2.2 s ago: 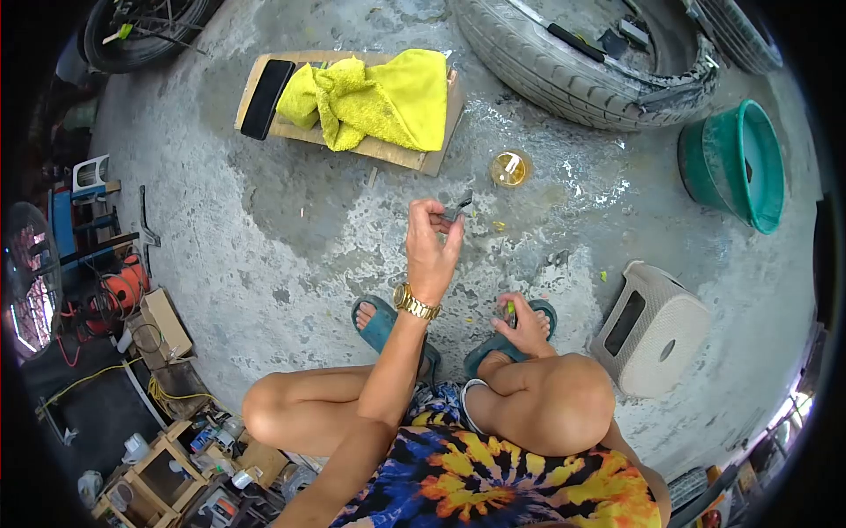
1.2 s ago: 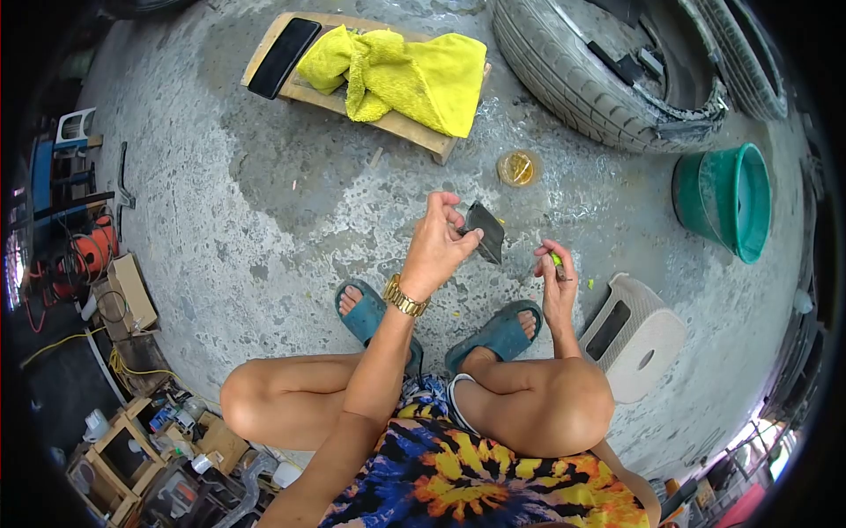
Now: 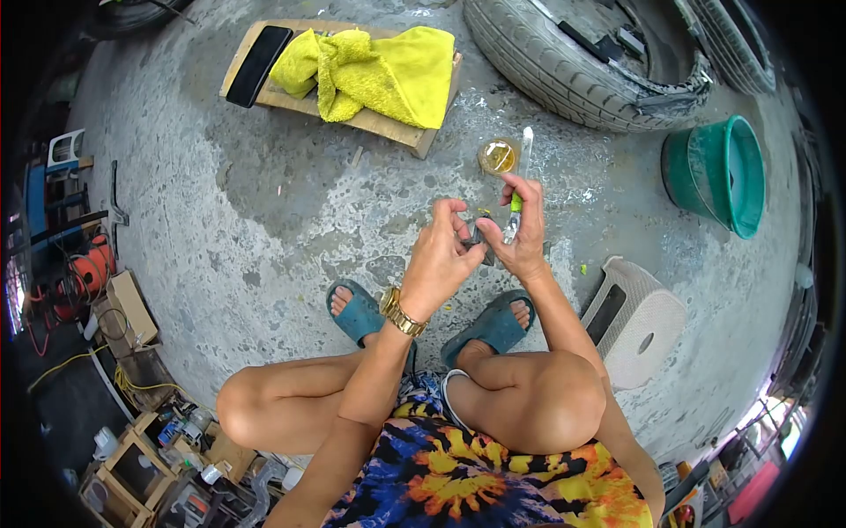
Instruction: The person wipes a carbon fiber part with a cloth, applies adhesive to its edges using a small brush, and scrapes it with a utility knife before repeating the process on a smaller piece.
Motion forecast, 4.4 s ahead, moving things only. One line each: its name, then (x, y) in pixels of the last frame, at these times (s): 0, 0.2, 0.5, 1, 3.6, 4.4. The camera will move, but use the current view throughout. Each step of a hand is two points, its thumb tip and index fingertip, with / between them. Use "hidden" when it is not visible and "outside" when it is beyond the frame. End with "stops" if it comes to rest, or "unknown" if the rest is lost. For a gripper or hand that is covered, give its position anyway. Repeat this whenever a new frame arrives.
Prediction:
utility knife with lime-green grip: (518, 195) (526, 188) (553, 186) (557, 166) (550, 207) (547, 234)
right hand: (473, 221)/(506, 173) (482, 210)/(512, 166) (535, 194)/(542, 173) (544, 163)/(543, 159) (554, 207)/(548, 196) (539, 243)/(540, 227)

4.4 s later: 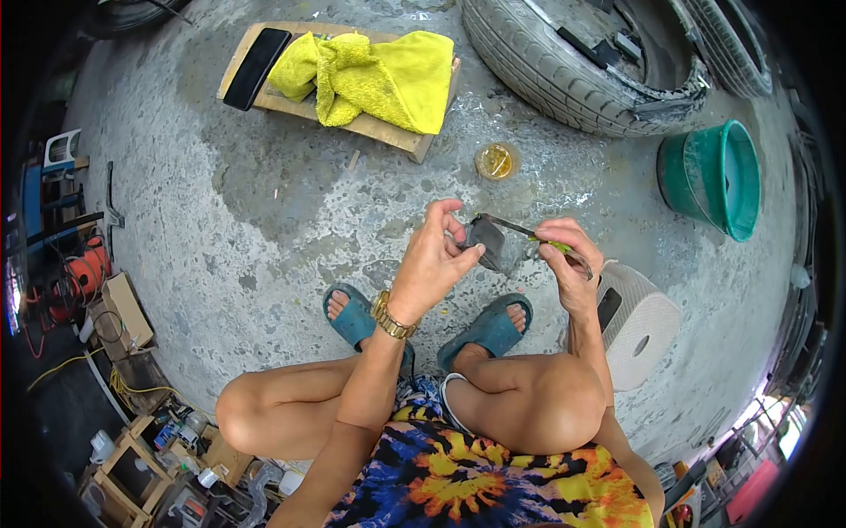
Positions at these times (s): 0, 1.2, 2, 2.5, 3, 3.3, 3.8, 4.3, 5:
small black carbon fiber piece: hidden (493, 244) (461, 229) (448, 168) (441, 160) stops
utility knife with lime-green grip: (545, 240) (541, 237) (559, 228) (542, 227) (539, 229) (540, 229) (541, 228) (538, 221) (457, 221)
right hand: (537, 249)/(538, 233) (538, 243)/(536, 226) (554, 232)/(556, 215) (540, 229)/(542, 216) (538, 232)/(536, 219) (539, 231)/(537, 218) (541, 230)/(537, 218) (534, 221)/(530, 211) (449, 192)/(435, 193)

